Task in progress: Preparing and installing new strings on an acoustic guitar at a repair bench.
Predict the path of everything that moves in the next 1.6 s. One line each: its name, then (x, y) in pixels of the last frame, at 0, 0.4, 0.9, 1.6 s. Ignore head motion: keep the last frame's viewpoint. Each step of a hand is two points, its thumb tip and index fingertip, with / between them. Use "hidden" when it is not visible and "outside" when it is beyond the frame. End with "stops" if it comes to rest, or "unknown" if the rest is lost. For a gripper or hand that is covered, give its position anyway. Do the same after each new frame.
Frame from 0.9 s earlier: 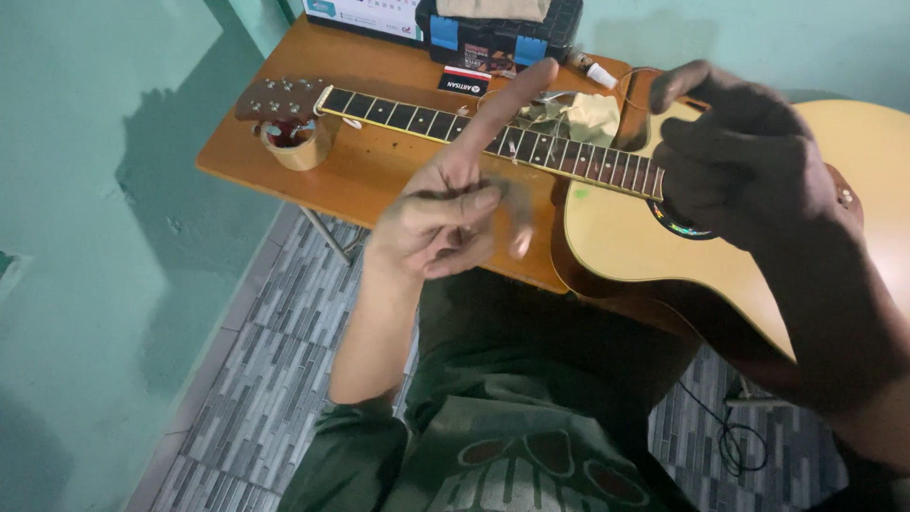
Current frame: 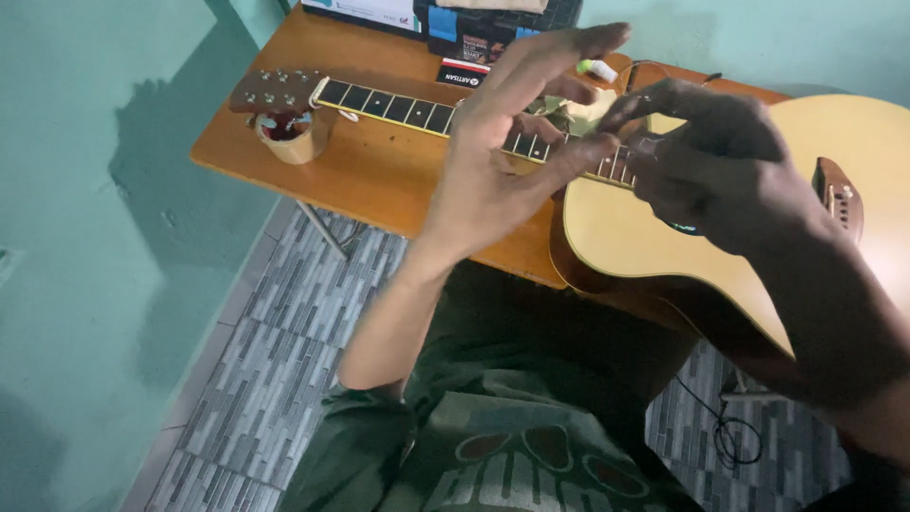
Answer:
thin coiled metal guitar string: (590, 131) (575, 98) (513, 74) (504, 54)
left hand: (602, 149)/(588, 59) (584, 92)/(603, 65) (441, 43)/(461, 32) (381, 45)/(396, 41)
right hand: (636, 147)/(613, 131) (633, 140)/(596, 105) (669, 147)/(693, 144) (738, 34)/(781, 97)

